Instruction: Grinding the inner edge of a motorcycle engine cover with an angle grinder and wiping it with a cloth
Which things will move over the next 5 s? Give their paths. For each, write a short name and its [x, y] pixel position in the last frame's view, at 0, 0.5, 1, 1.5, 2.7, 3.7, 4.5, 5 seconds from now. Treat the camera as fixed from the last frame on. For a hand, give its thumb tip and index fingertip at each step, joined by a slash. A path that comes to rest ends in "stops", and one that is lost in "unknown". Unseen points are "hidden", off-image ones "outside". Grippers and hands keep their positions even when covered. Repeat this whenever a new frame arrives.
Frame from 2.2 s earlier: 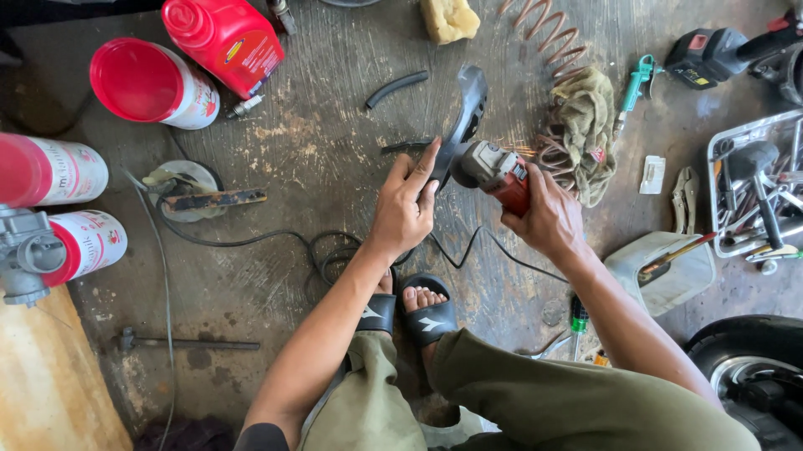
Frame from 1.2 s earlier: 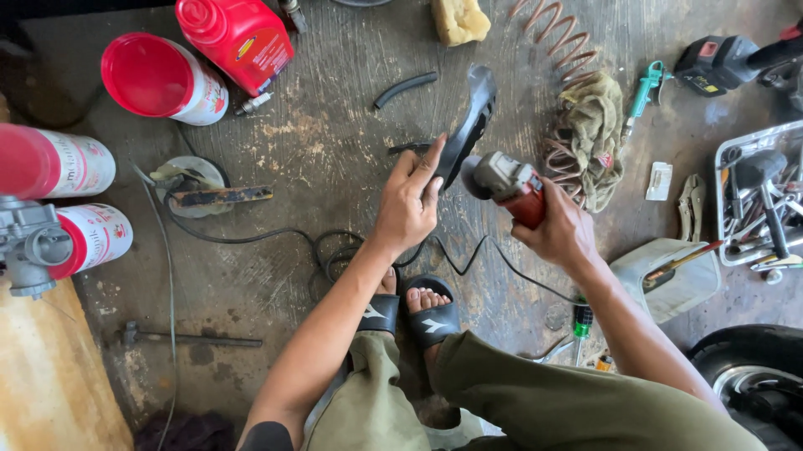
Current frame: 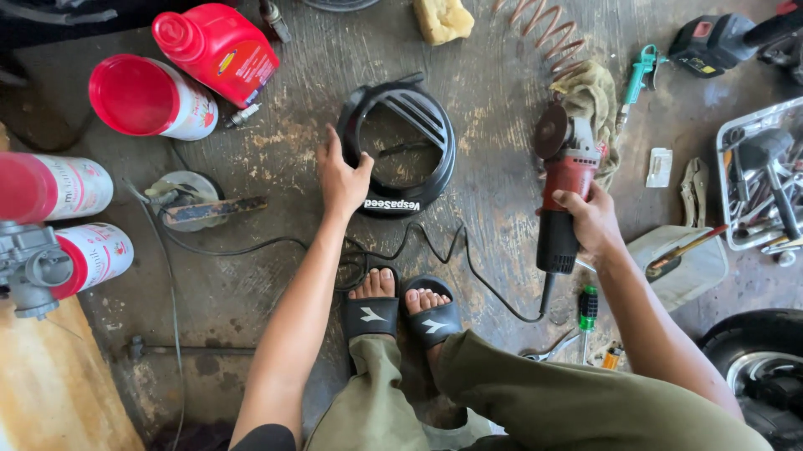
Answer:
black round VespaSeed engine cover: [398, 147] [404, 136] [399, 138] [399, 162] hidden [505, 250] [548, 214] [634, 162]
red and black corded angle grinder: [566, 188] [564, 183] [556, 183] [608, 176] outside [699, 274] outside outside
left hand: [367, 158]/[332, 125] [372, 124]/[331, 88] [383, 168]/[334, 165] [367, 170]/[319, 157] unknown
right hand: [544, 192]/[553, 187] [554, 187]/[556, 181] [554, 188]/[552, 180] [599, 181]/[595, 171] outside/[765, 288] [718, 303]/[659, 235] outside/[763, 227] outside

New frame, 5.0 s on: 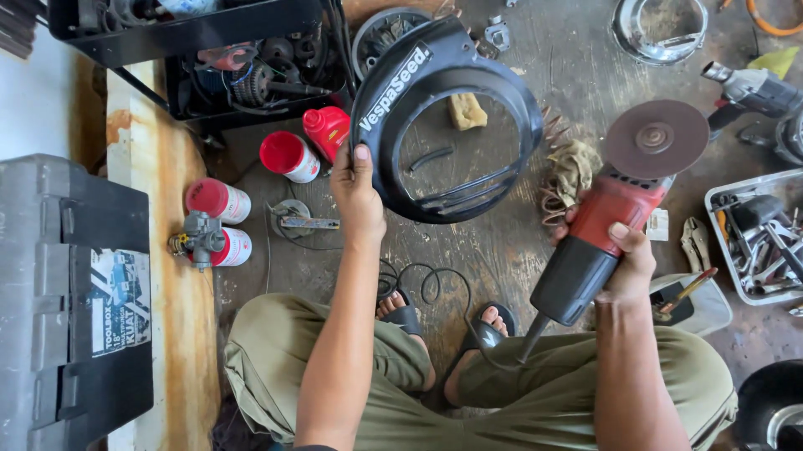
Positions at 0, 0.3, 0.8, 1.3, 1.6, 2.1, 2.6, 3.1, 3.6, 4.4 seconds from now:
black round VespaSeed engine cover: [445, 125] [434, 113] [448, 101] [460, 121] [464, 127] [467, 135] [442, 122] [416, 121] [426, 168] [454, 221]
red and black corded angle grinder: [611, 215] [589, 222] [621, 210] [610, 207] [599, 210] [570, 208] [579, 209] [587, 215] [566, 213] [539, 216]
left hand: [361, 147]/[363, 132] [358, 141]/[355, 123] [349, 171]/[353, 138] [334, 167]/[344, 127] [336, 159]/[342, 121] [362, 148]/[367, 127] [346, 145]/[336, 129] [376, 115]/[355, 91] [423, 138]/[406, 129] [479, 224]/[474, 199]
right hand: [616, 234]/[584, 192] [581, 243]/[572, 208] [626, 221]/[603, 188] [611, 216]/[588, 190] [587, 213]/[585, 204] [545, 214]/[561, 202] [560, 207]/[574, 201] [545, 230]/[577, 211] [553, 224]/[545, 188] [528, 233]/[526, 206]

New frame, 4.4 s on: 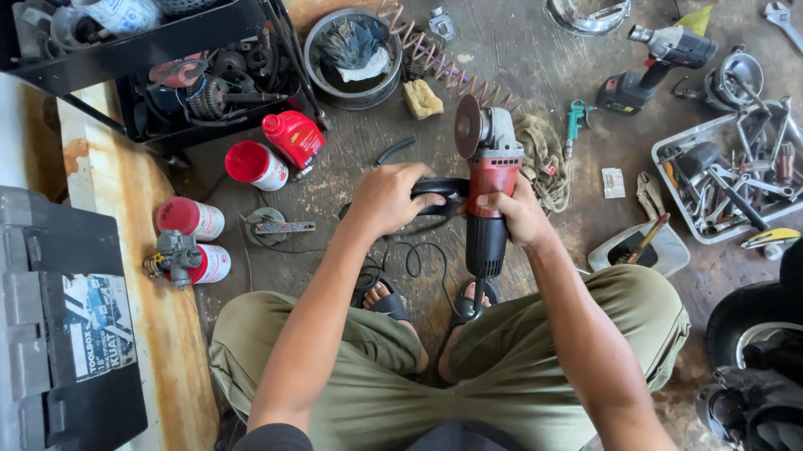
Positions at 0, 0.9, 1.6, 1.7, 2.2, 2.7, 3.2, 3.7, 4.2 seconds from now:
black round VespaSeed engine cover: [414, 203] [442, 161] [363, 96] [348, 95] [352, 86] [384, 87] [407, 107] [419, 111] [423, 113]
red and black corded angle grinder: [491, 185] [562, 154] [502, 200] [494, 198] [471, 204] [446, 212] [444, 208] stops
left hand: [438, 202]/[430, 180] [358, 156]/[376, 149] [300, 125]/[312, 148] [295, 124]/[310, 146] [293, 126]/[305, 147] [327, 128]/[330, 145] [351, 132]/[348, 151] [363, 134]/[358, 151] [367, 134]/[362, 151]
right hand: [483, 203]/[479, 178] [576, 156]/[545, 150] [489, 230]/[501, 202] [487, 209]/[489, 199] [455, 234]/[471, 181] [437, 245]/[462, 200] [433, 239]/[457, 195] stops

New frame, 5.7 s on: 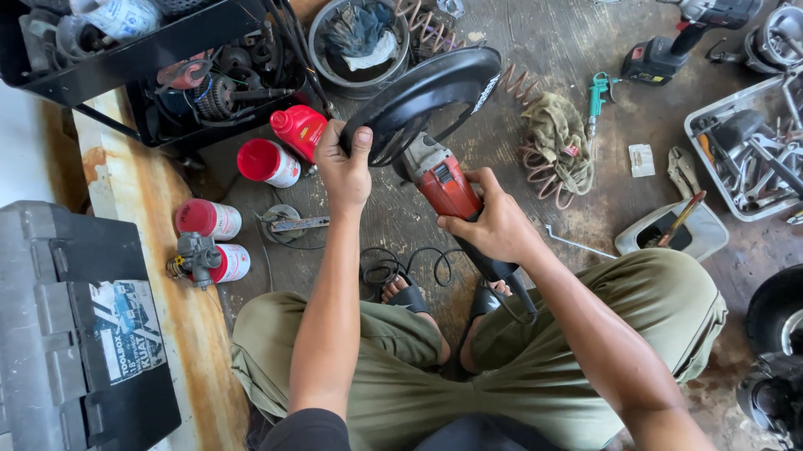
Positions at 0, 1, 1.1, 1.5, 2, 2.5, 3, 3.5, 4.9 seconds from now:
black round VespaSeed engine cover: [420, 103] [420, 101] [412, 97] [355, 80] [358, 85] [376, 91] [388, 98] [387, 111] [400, 138]
red and black corded angle grinder: [449, 192] [448, 193] [451, 190] [511, 188] [551, 166] [562, 156] [569, 145] [540, 166] [483, 183]
left hand: [368, 128]/[363, 147] [368, 127]/[364, 146] [359, 125]/[355, 143] [273, 124]/[297, 122] [275, 134]/[304, 116] [288, 126]/[318, 120] [300, 123]/[326, 123] [307, 118]/[326, 134] [361, 126]/[361, 158]
right hand: [443, 224]/[462, 181] [442, 224]/[462, 183] [446, 223]/[464, 181] [508, 218]/[521, 174] [558, 197]/[566, 156] [558, 173]/[580, 146] [562, 165]/[584, 137] [513, 198]/[538, 156] [484, 209]/[495, 153]

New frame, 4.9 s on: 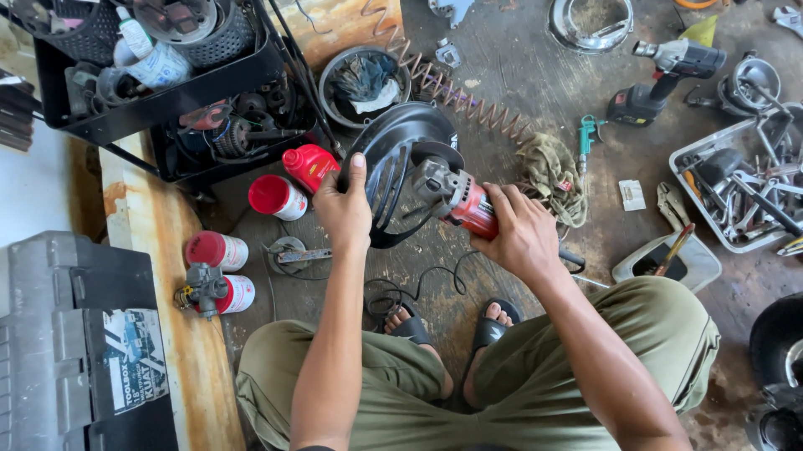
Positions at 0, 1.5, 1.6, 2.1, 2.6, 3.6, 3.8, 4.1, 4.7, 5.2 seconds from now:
red and black corded angle grinder: [477, 210] [475, 210] [475, 210] [478, 208] [479, 207] [473, 209] [475, 209] [479, 208] [534, 203] [530, 205]
left hand: [363, 158]/[362, 187] [367, 155]/[364, 183] [366, 153]/[362, 182] [365, 154]/[363, 182] [365, 155]/[364, 182] [367, 154]/[365, 181] [367, 154]/[364, 179] [362, 154]/[361, 183] [323, 157]/[330, 190] [321, 156]/[333, 184]
right hand: [478, 236]/[487, 183] [475, 236]/[486, 186] [475, 237]/[488, 186] [477, 237]/[489, 184] [477, 236]/[491, 182] [474, 238]/[485, 185] [475, 239]/[486, 185] [478, 236]/[491, 184] [512, 225]/[540, 184] [508, 230]/[534, 187]

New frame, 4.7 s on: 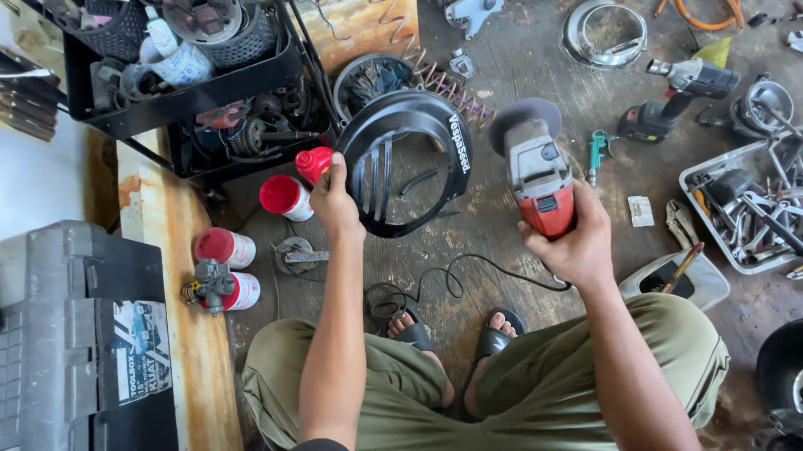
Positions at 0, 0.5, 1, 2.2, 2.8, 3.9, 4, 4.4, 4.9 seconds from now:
black round VespaSeed engine cover: [401, 162] [409, 159] [385, 167] [361, 150] [359, 125] [362, 107] [363, 104] [355, 107] [377, 119]
red and black corded angle grinder: [545, 207] [541, 209] [549, 187] [502, 186] [478, 205] [467, 202] [449, 201] [421, 216] [417, 237]
left hand: [336, 153]/[342, 186] [335, 152]/[346, 180] [336, 156]/[341, 175] [311, 147]/[329, 172] [289, 135]/[311, 157] [298, 122]/[304, 125] [299, 113]/[308, 119] [288, 115]/[297, 124] [287, 131]/[316, 154]
right hand: [522, 228]/[552, 189] [518, 233]/[546, 192] [525, 211]/[579, 175] [494, 212]/[522, 187] [478, 217]/[484, 203] [463, 215]/[472, 199] [445, 217]/[459, 190] [421, 215]/[422, 216] [408, 242]/[414, 233]

